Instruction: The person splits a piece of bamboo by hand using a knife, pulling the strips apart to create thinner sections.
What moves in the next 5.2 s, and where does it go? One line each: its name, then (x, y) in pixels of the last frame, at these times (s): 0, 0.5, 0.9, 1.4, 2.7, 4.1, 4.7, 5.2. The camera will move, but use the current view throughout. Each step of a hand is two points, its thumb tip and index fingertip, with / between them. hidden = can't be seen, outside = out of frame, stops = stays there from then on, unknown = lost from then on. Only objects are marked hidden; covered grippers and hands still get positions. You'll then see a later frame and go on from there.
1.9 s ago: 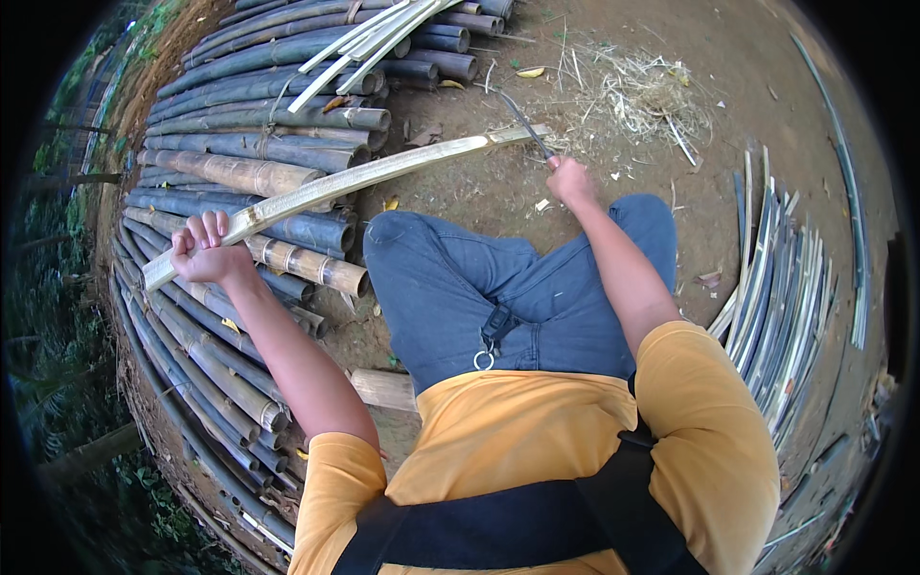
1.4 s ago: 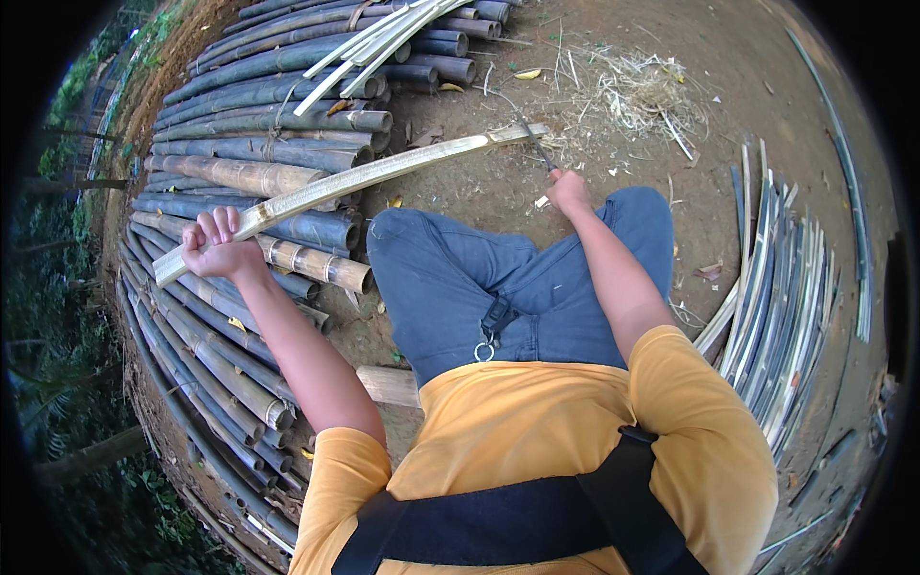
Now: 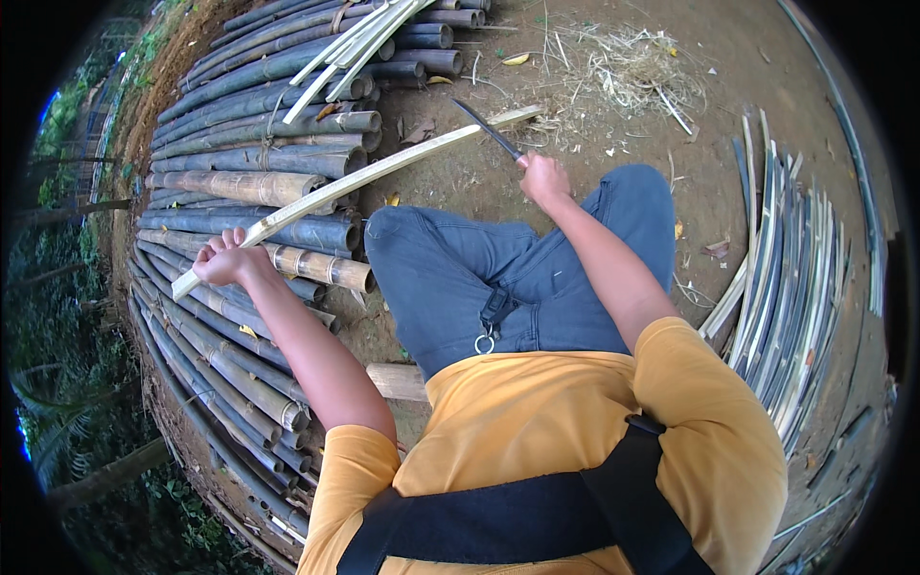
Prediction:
long pale bamboo strip: (352, 181) (346, 183) (347, 182) (336, 219) (308, 230) stops
knife with reddish handle: (503, 142) (499, 146) (518, 138) (501, 153) (512, 145) (490, 160) (449, 170) (435, 187)
left hand: (204, 252)/(214, 258) (198, 253)/(208, 259) (196, 252)/(207, 260) (193, 307)/(202, 316) (171, 317)/(181, 323) stops
right hand: (525, 166)/(528, 165) (528, 171)/(533, 168) (536, 160)/(545, 163) (532, 173)/(535, 167) (530, 162)/(535, 162) (513, 181)/(519, 182) (488, 197)/(490, 193) (483, 202)/(485, 199)

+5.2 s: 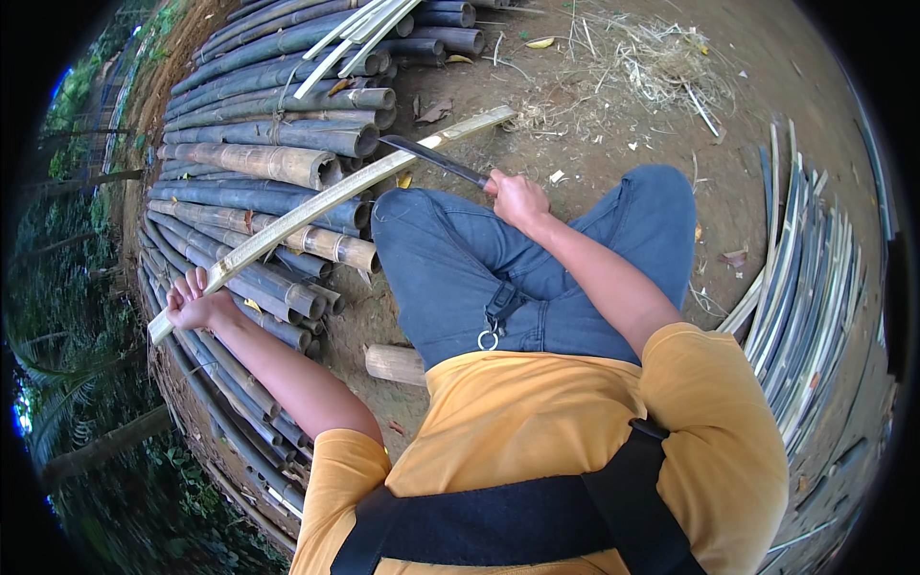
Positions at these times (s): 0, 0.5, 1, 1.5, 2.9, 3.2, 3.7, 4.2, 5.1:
long pale bamboo strip: (321, 201) (318, 195) (321, 191) (315, 193) (318, 202) (321, 202) (306, 205) (260, 149) (331, 36)
knife with reddish handle: (451, 167) (468, 151) (481, 142) (446, 158) (511, 137) (512, 142) (520, 139) (567, 131) (603, 142)
left hand: (169, 293)/(181, 299) (159, 285)/(171, 291) (158, 285)/(172, 291) (152, 288)/(166, 292) (163, 293)/(178, 301) (165, 290)/(178, 296) (161, 288)/(173, 296) (98, 189)/(110, 197) unknown
right hand: (500, 187)/(503, 184) (503, 176)/(506, 172) (507, 171)/(508, 169) (494, 181)/(497, 179) (527, 165)/(531, 167) (530, 165)/(532, 167) (535, 163)/(540, 168) (556, 164)/(561, 160) (579, 177)/(586, 172)

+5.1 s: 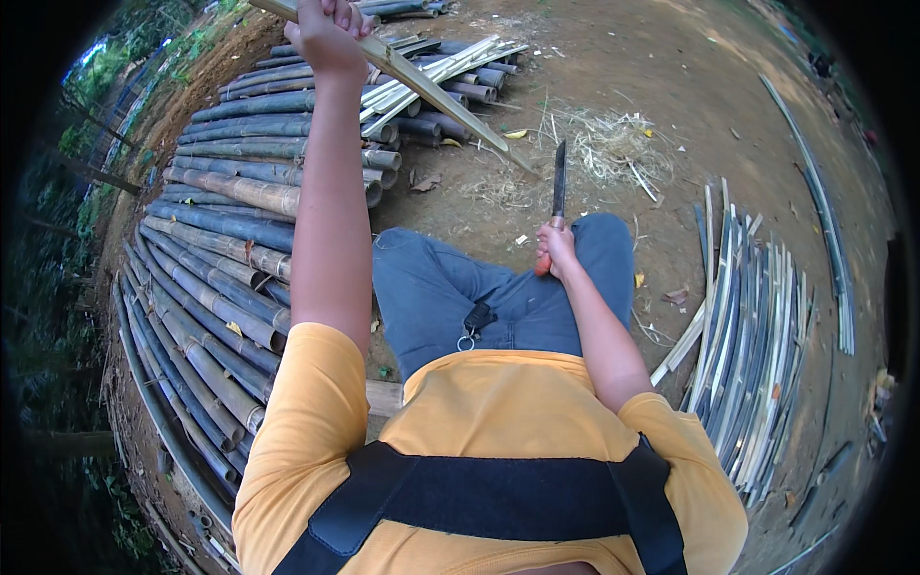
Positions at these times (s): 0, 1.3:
long pale bamboo strip: (420, 83) (356, 97)
knife with reddish handle: (558, 201) (507, 221)
left hand: outside/(319, 9) (219, 62)/(239, 70)
right hand: (539, 230)/(544, 226) (513, 240)/(516, 234)

